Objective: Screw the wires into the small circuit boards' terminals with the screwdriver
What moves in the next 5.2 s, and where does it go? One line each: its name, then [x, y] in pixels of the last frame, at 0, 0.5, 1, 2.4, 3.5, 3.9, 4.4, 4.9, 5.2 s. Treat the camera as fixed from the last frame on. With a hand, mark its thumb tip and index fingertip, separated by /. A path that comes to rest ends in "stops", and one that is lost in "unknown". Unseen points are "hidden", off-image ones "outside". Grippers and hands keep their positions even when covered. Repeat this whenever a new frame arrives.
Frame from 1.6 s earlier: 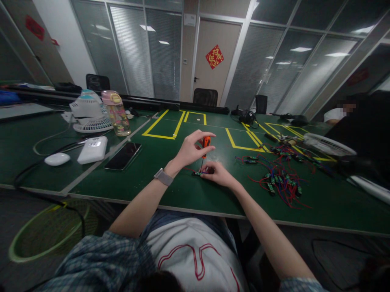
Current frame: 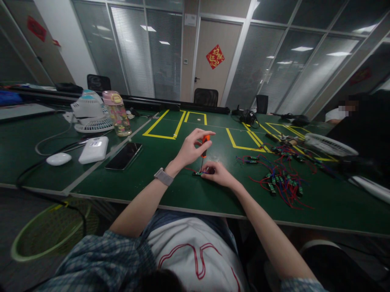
left hand: [210, 143]/[215, 135] [208, 141]/[216, 134] [208, 140]/[216, 134] [208, 142]/[214, 135] [207, 144]/[217, 137] [213, 146]/[216, 135] [212, 147]/[217, 136] [216, 149]/[215, 139] [212, 146]/[216, 136]

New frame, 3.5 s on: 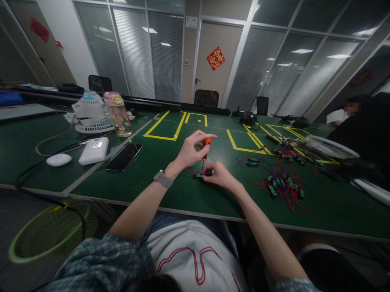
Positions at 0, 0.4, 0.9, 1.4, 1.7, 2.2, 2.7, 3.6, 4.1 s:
left hand: [208, 145]/[218, 139] [213, 148]/[217, 137] [213, 149]/[218, 138] [216, 151]/[216, 141] [213, 148]/[217, 139] [211, 147]/[218, 137] [215, 148]/[218, 140] [210, 147]/[218, 140] [209, 145]/[216, 137]

